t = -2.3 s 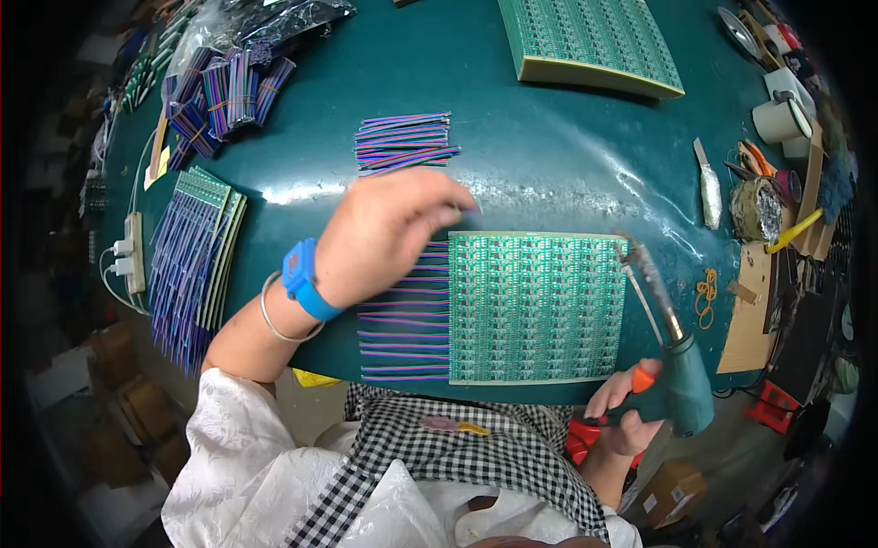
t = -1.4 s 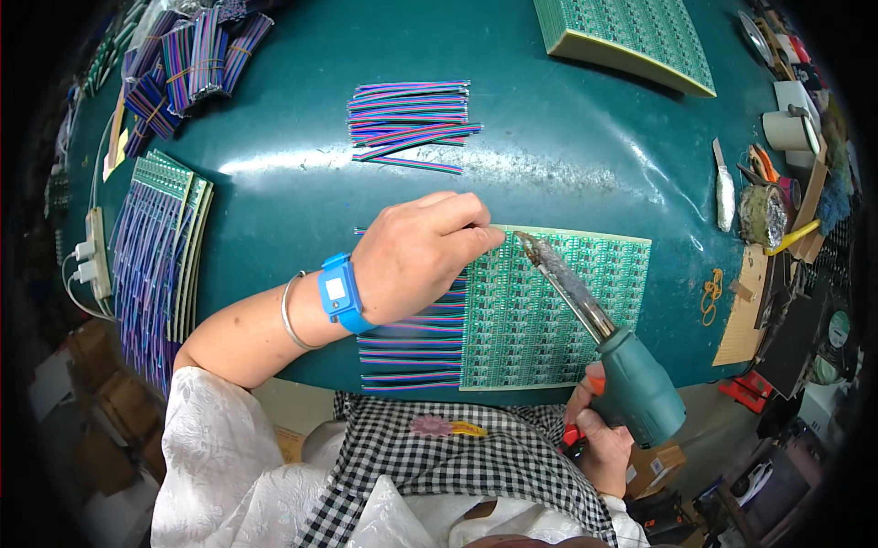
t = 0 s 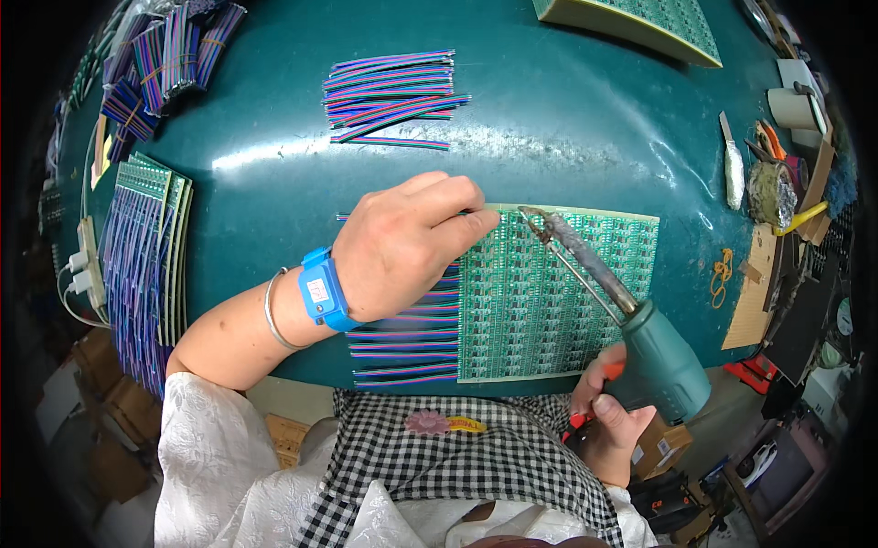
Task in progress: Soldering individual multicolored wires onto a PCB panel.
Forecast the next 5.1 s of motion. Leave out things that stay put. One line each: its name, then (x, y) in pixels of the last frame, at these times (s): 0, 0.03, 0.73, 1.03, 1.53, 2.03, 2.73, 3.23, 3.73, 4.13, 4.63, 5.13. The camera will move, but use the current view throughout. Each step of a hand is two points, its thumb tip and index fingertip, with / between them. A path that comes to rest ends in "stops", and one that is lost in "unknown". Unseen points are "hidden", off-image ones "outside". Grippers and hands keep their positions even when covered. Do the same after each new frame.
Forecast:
teal soldering gun: (652, 345) (652, 345) (649, 348) (632, 351) (641, 354) (630, 353) (633, 356) (656, 349) (783, 375) (792, 339) (735, 355) (638, 368)
multicolored ribbon wire: (391, 141) (391, 141) (391, 141) (391, 141) (391, 141) (391, 141) (391, 141) (391, 141) (391, 141) (391, 141) (401, 150) (411, 236)
left hand: (451, 232)/(483, 217) (451, 232)/(482, 217) (453, 232)/(486, 216) (452, 235)/(484, 217) (452, 235)/(483, 217) (450, 241)/(486, 218) (453, 247)/(486, 215) (451, 257)/(487, 219) (452, 244)/(493, 220) (394, 166)/(399, 159) (432, 155)/(435, 143) (442, 251)/(480, 230)
right hand: (592, 401)/(603, 352) (598, 400)/(607, 352) (596, 401)/(604, 354) (577, 398)/(592, 369) (586, 406)/(601, 357) (575, 403)/(587, 372) (579, 405)/(593, 367) (599, 404)/(612, 348) (736, 407)/(753, 348) (757, 346)/(770, 317) (679, 397)/(698, 339) (588, 422)/(599, 360)

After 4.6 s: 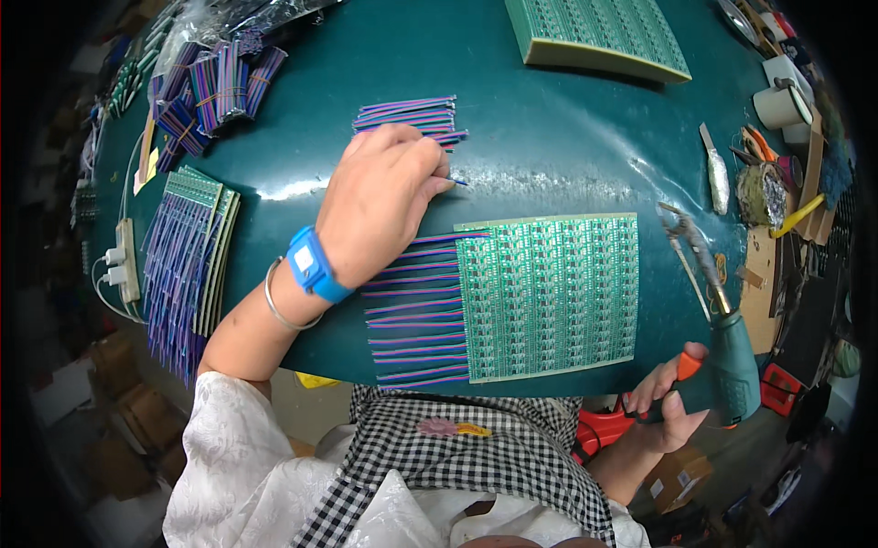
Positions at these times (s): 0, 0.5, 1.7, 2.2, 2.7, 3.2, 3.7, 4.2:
teal soldering gun: (728, 349) (631, 367) (628, 356) (633, 356) (625, 357) (630, 356) (621, 359) (638, 354)
multicolored ribbon wire: (413, 175) (422, 247) stops
left hand: (438, 180)/(438, 170) (448, 261)/(478, 241) (448, 272)/(478, 246) (446, 278)/(479, 245) stops
right hand: (674, 394)/(692, 339) (582, 420)/(594, 363) (578, 404)/(592, 368) (579, 407)/(593, 378) (576, 405)/(590, 379) (582, 406)/(593, 377) (571, 411)/(586, 368) (588, 408)/(598, 350)

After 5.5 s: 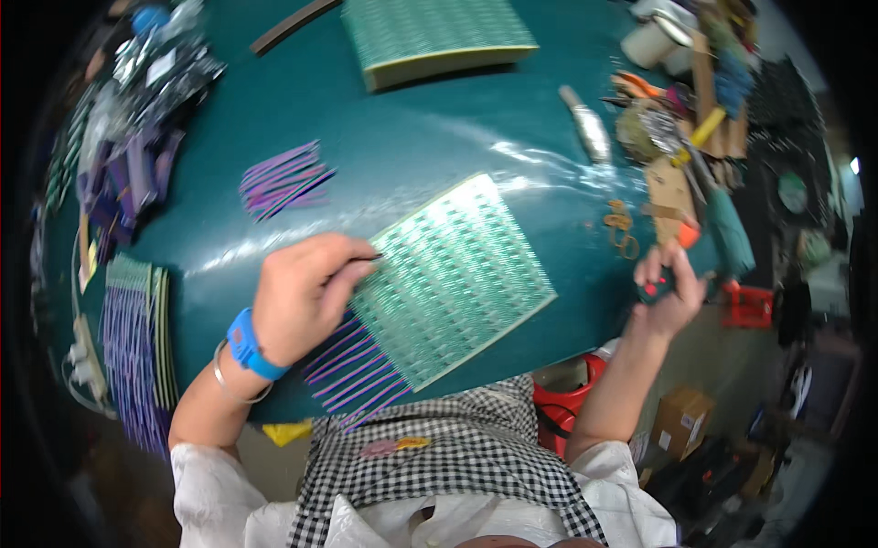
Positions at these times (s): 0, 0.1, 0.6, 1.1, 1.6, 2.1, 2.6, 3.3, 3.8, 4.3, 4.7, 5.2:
teal soldering gun: (722, 222) (710, 240) (594, 282) (544, 325) (533, 328) (537, 327) (528, 329) (530, 329) (541, 324) (536, 327) (539, 326) (531, 330)
green PCB panel with attached wires: (450, 281) (450, 281) (439, 296) stops
multicolored ribbon wire: (322, 271) (325, 294) (317, 298) stops
left hand: (361, 267)/(368, 253) (363, 287)/(371, 271) (344, 302)/(364, 276) (336, 298)/(353, 273) (341, 305)/(356, 277) stops
right hand: (680, 248)/(686, 218) (673, 284)/(671, 235) (567, 357)/(555, 286) (511, 398)/(502, 338) (501, 393)/(500, 342) (501, 390)/(509, 352) (494, 388)/(505, 365) (494, 388)/(505, 358) (504, 391)/(509, 346) (499, 389)/(507, 354) (502, 387)/(510, 354) (495, 395)/(499, 349)

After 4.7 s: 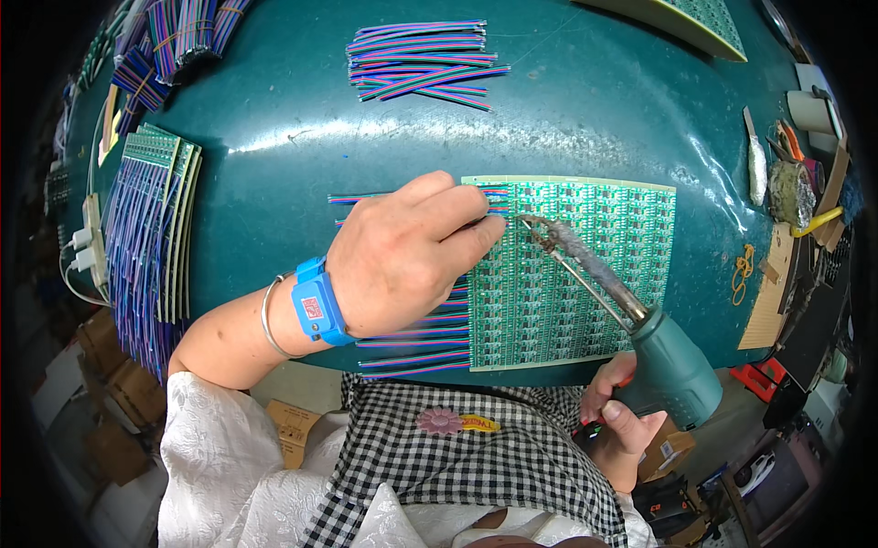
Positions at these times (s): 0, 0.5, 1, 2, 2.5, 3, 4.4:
teal soldering gun: (663, 351) (652, 352) (660, 352) (661, 354) (652, 356) (666, 355) (808, 368)
right hand: (607, 404)/(616, 364) (595, 409)/(607, 353) (605, 404)/(613, 369) (606, 410)/(617, 357) (596, 409)/(611, 378) (611, 411)/(617, 362) (774, 393)/(791, 341)

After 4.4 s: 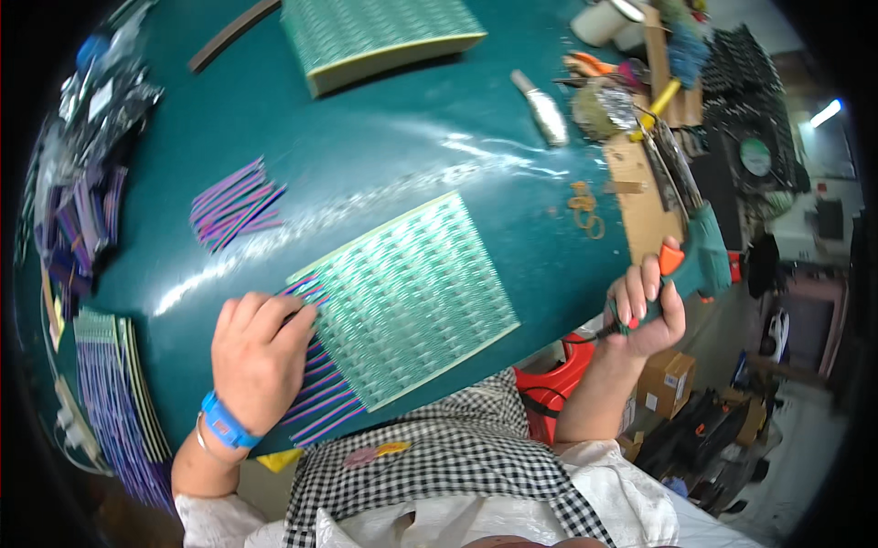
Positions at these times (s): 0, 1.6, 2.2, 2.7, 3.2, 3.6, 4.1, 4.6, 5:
teal soldering gun: (702, 240) (589, 315) (524, 339) (509, 336) (511, 332) (524, 327) (515, 334) (522, 329) (511, 331)
left hand: (299, 332)/(309, 312) (314, 322)/(320, 305) (311, 336)/(327, 303) (312, 339)/(329, 304) (316, 341)/(327, 304) stops
right hand: (677, 286)/(667, 231) (552, 382)/(548, 318) (493, 405)/(494, 358) (479, 401)/(488, 371) (481, 397)/(490, 366) (491, 397)/(496, 353) (484, 398)/(495, 376) (495, 397)/(498, 361) (483, 399)/(487, 356)

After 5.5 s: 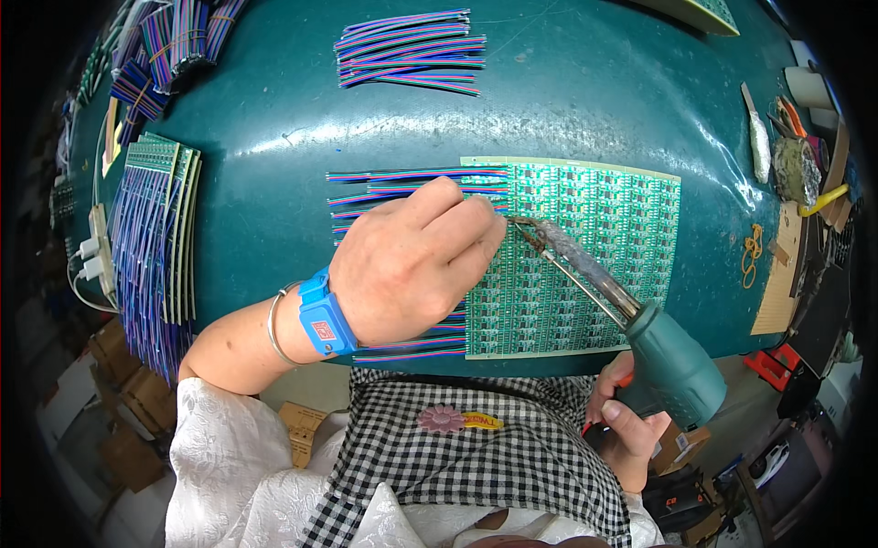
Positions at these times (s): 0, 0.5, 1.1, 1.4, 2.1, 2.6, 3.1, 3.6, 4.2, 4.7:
teal soldering gun: (660, 348) (671, 349) (658, 354) (680, 348) (681, 348) (666, 352) (658, 355) (661, 358) (712, 356) (794, 362)
right hand: (606, 402)/(620, 365) (614, 409)/(623, 367) (598, 410)/(615, 380) (624, 405)/(635, 371) (624, 405)/(634, 366) (608, 405)/(620, 383) (600, 411)/(617, 382) (605, 411)/(617, 378) (650, 418)/(668, 344) (745, 402)/(766, 337)

